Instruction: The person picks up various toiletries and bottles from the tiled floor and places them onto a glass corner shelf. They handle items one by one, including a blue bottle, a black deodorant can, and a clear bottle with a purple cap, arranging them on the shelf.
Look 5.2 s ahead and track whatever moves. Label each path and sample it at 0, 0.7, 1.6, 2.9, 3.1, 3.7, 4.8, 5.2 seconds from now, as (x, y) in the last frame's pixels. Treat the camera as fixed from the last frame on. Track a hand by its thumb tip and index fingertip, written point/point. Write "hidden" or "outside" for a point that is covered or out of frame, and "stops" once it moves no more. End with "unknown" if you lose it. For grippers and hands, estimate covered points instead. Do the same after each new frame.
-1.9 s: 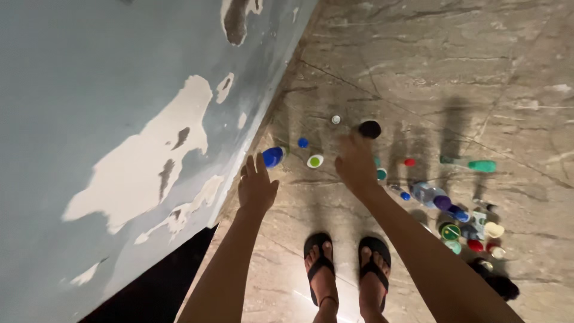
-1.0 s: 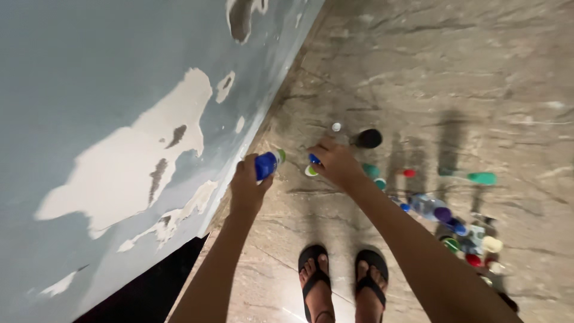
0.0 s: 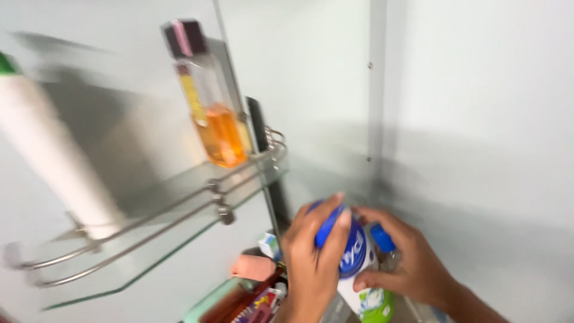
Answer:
blue, white and green powder bottle: (356, 265) (174, 100) outside (97, 84) (124, 92) (146, 112) (91, 140) (69, 147)
slim clear bottle with blue cap: (399, 274) (283, 180) (58, 164) outside outside outside outside outside
left hand: (343, 219)/(336, 199) outside outside outside outside (88, 90)/(93, 89) outside (48, 37)/(18, 19)
right hand: (357, 275)/(357, 214) (217, 142)/(217, 83) (71, 100)/(74, 84) (98, 97)/(126, 48) (114, 123)/(141, 86) (149, 149)/(153, 122) (96, 182)/(103, 150) (84, 186)/(111, 133)

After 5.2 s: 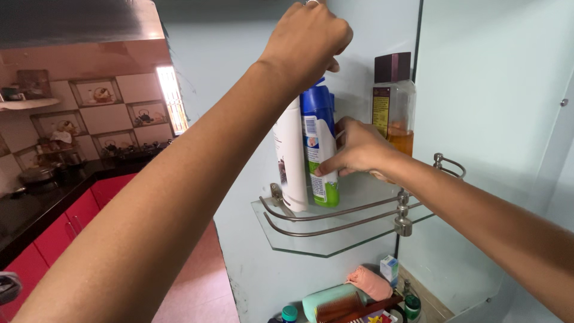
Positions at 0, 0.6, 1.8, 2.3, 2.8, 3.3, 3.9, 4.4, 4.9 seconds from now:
blue, white and green powder bottle: (320, 145) (315, 148) (323, 176) stops
slim clear bottle with blue cap: (334, 126) (333, 148) (350, 158) (358, 161) hidden hidden hidden hidden hidden
left hand: (331, 65)/(324, 53) (333, 112)/(334, 82) (331, 144)/(336, 119) (347, 137)/(354, 116) outside outside outside outside outside
right hand: (321, 175)/(334, 137) (316, 176)/(335, 147) (337, 173)/(337, 156) (342, 178)/(350, 172) outside outside outside outside outside

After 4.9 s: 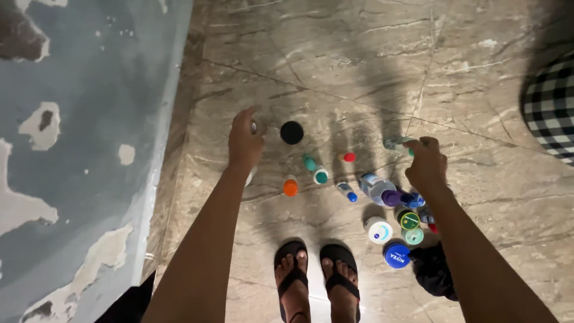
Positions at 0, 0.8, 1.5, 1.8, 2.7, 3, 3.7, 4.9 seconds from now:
white and teal bottle with teal cap: (403, 145) outside hidden hidden hidden hidden hidden hidden
left hand: (261, 135)/(253, 109) outside/(57, 250) unknown
right hand: (411, 169)/(406, 142) outside unknown

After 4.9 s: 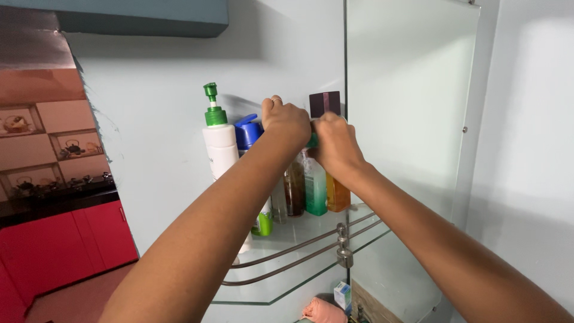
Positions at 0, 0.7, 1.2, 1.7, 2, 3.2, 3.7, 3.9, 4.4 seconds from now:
left hand: (299, 135)/(297, 124) (301, 144)/(300, 126) (315, 158)/(302, 134) (326, 134)/(329, 121) (553, 197)/(525, 189) outside outside outside outside
right hand: (310, 152)/(311, 130) (328, 152)/(347, 133) (335, 177)/(352, 148) (351, 164)/(370, 140) (492, 203)/(477, 191) outside outside outside outside

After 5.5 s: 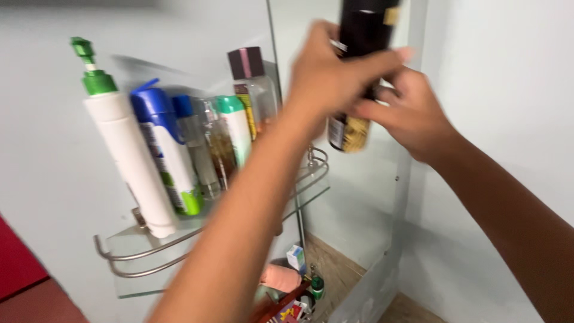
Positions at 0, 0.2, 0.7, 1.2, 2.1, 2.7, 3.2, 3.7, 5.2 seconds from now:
black Axe deodorant can: (361, 67) (308, 81) (306, 123) (309, 128) (311, 125) (307, 123) (310, 125) (290, 117) (290, 117)
left hand: (400, 58)/(351, 48) (314, 78)/(286, 76) (307, 121)/(289, 124) (311, 123)/(287, 127) (287, 137)/(275, 114) (293, 138)/(281, 112) (285, 141)/(280, 115) (475, 202)/(466, 179) outside
right hand: (354, 112)/(356, 86) (299, 107)/(302, 89) (297, 143)/(304, 131) (295, 151)/(304, 130) (299, 150)/(305, 125) (294, 149)/(301, 131) (299, 156)/(307, 132) (437, 179)/(440, 173) outside

